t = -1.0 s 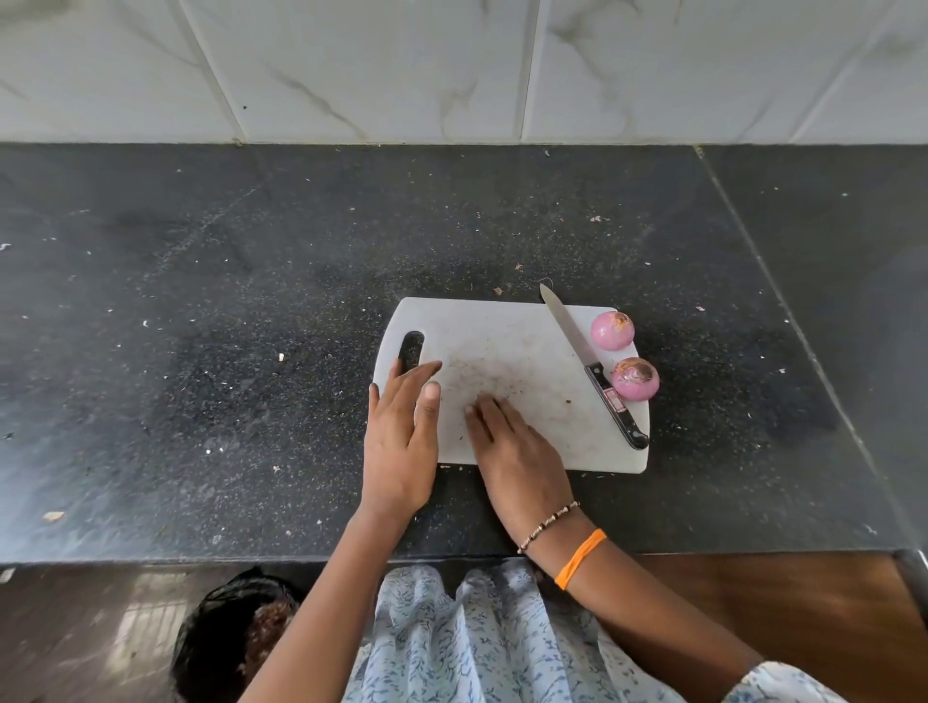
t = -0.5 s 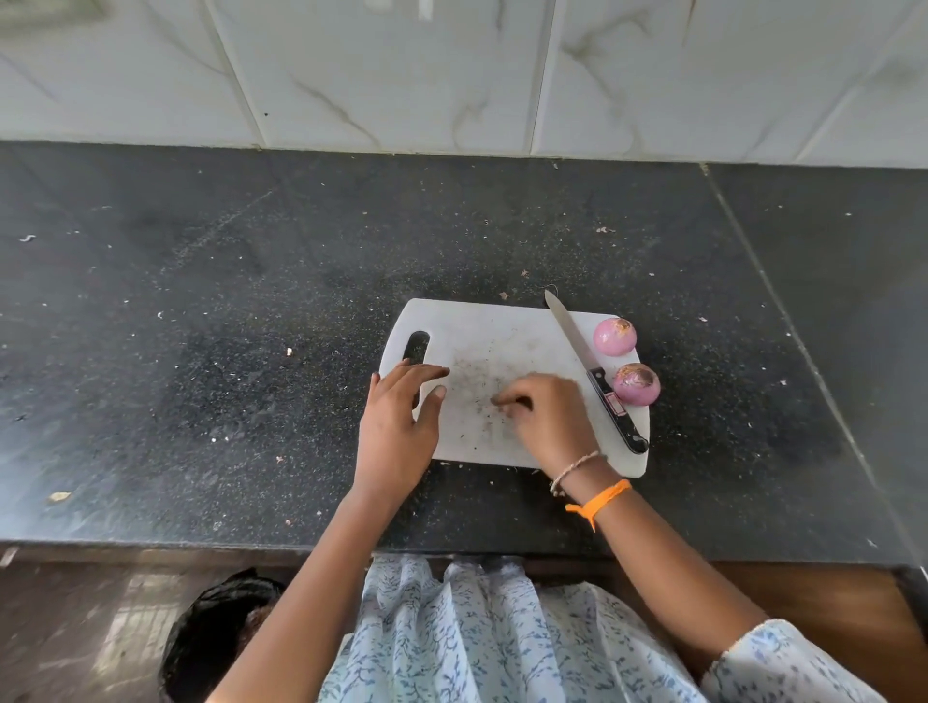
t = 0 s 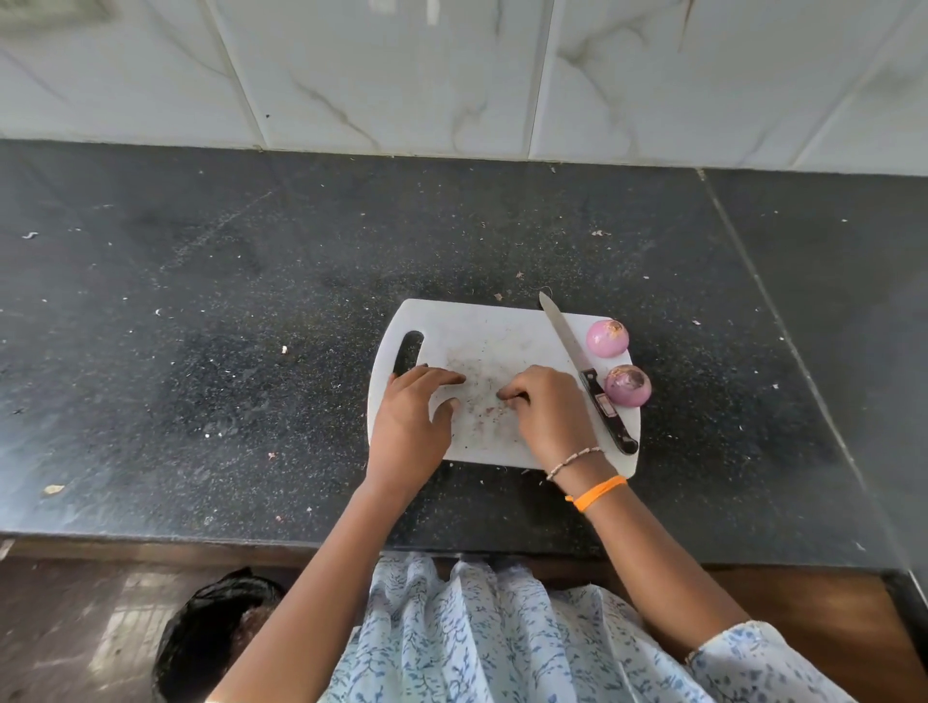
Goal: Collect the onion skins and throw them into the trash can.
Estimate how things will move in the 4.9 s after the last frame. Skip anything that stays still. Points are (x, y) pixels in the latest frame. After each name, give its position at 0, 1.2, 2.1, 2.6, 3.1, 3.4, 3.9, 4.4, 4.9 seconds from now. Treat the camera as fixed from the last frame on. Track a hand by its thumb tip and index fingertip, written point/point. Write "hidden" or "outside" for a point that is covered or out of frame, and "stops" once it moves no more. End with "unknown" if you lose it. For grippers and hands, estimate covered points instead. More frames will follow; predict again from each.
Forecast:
small onion skin scraps: (505, 400) (116, 576) (181, 662) hidden hidden hidden hidden hidden hidden
left hand: (445, 400)/(458, 377) (112, 605)/(108, 581) (171, 694)/(174, 679) (142, 699)/(156, 689) (68, 683)/(67, 666) (82, 606)/(83, 590) (405, 409)/(426, 399) (587, 344)/(606, 326) (605, 355)/(633, 344)
right hand: (518, 391)/(500, 386) (135, 579)/(114, 575) (180, 661)/(181, 660) (178, 648)/(175, 652) (95, 643)/(81, 651) (59, 606)/(28, 618) (407, 392)/(395, 391) (634, 353)/(616, 342) (621, 397)/(612, 358)

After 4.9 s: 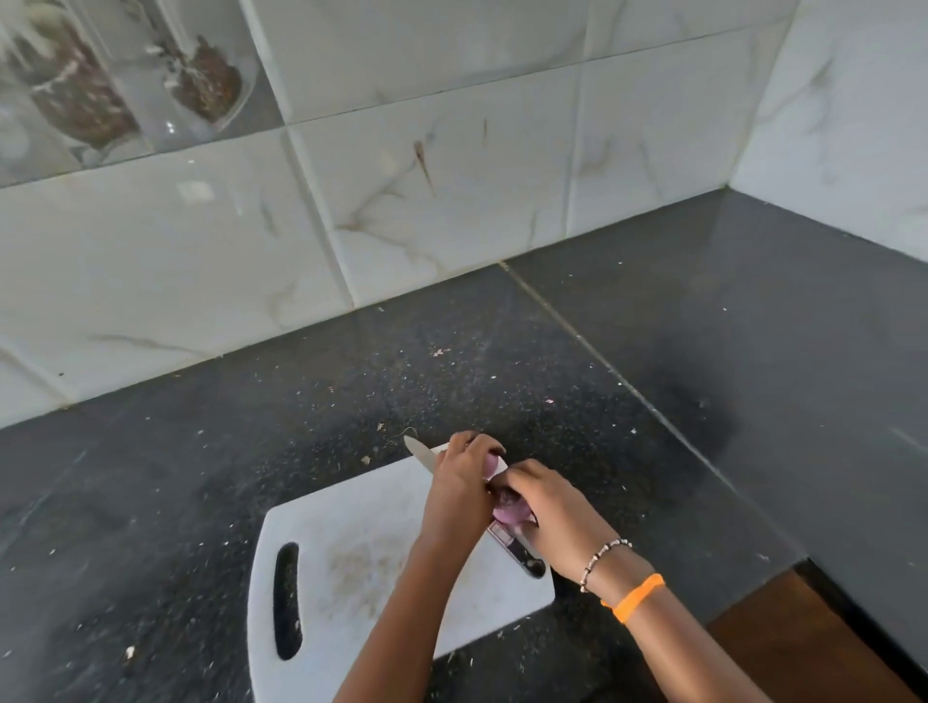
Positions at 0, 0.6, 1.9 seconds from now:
peeled light pink onion: (492, 467) (384, 534) (377, 546)
peeled onion with dark top: (512, 507) (432, 519) (422, 527)
black-handled knife: (490, 523) (490, 523) (458, 513)
left hand: (482, 478)/(501, 454) (387, 556)/(383, 505) (408, 583)/(341, 527)
right hand: (510, 516)/(487, 480) (432, 538)/(411, 493) (462, 542)/(452, 507)

